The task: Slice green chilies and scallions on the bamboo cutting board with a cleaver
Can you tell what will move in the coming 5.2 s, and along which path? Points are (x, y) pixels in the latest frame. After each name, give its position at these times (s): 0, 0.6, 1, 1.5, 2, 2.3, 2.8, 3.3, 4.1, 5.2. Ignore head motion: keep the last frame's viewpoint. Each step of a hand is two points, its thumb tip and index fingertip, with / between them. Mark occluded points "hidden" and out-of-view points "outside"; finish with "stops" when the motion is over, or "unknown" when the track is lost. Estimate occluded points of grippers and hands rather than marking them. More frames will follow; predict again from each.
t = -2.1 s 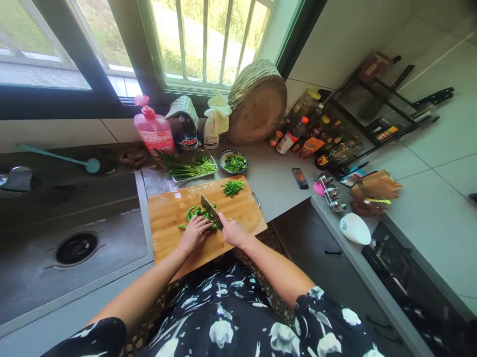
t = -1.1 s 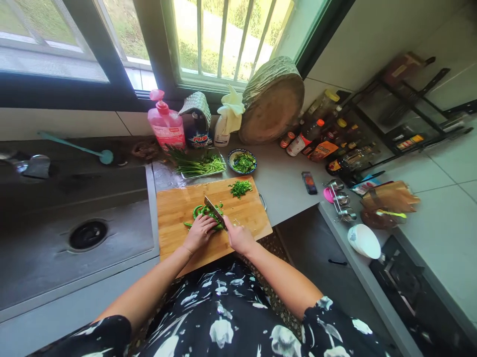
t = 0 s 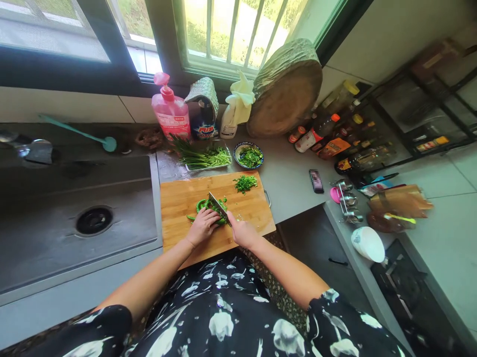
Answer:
right hand: (234, 229)/(229, 210) (234, 225)/(231, 207) (235, 228)/(231, 209) (229, 225)/(227, 206) (234, 226)/(231, 206) (235, 230)/(231, 210) (229, 223)/(226, 205) (230, 226)/(226, 208) (226, 222)/(223, 205) (237, 224)/(229, 211)

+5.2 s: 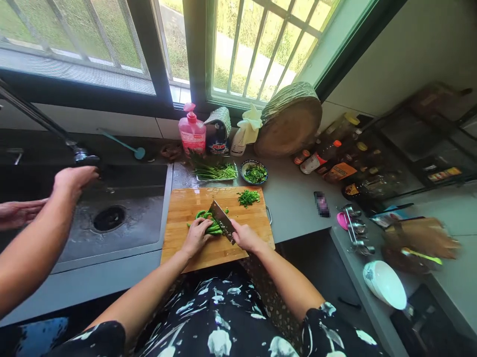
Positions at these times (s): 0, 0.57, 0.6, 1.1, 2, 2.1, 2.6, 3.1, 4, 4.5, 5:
steel cleaver: (223, 220) (217, 213) (217, 213) (218, 212) (215, 212) (217, 214) (219, 215) (215, 214) (215, 214) (220, 221) (219, 213)
right hand: (235, 234)/(230, 221) (227, 233)/(227, 218) (227, 233)/(227, 218) (229, 232)/(229, 216) (227, 234)/(225, 217) (229, 234)/(227, 219) (228, 234)/(228, 218) (226, 236)/(225, 219) (225, 237)/(225, 220) (231, 237)/(228, 222) (229, 231)/(229, 217)

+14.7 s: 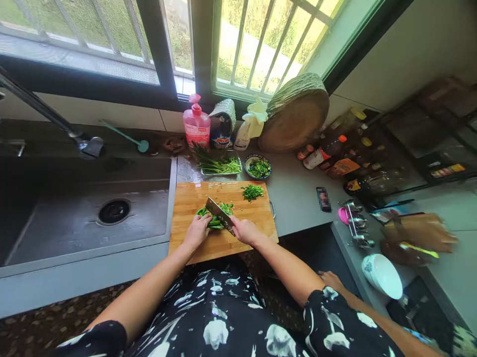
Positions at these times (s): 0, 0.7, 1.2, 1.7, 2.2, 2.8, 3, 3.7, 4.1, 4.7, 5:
steel cleaver: (221, 215) (214, 208) (218, 211) (217, 212) (216, 216) (211, 211) (217, 215) (213, 213) (214, 208) (212, 208) (217, 212)
right hand: (234, 229)/(230, 218) (226, 225)/(225, 215) (229, 229)/(228, 216) (229, 230)/(228, 221) (231, 236)/(227, 223) (226, 224)/(223, 215) (229, 227)/(226, 219) (226, 229)/(222, 215) (225, 224)/(225, 209) (224, 225)/(223, 214) (225, 232)/(226, 220)

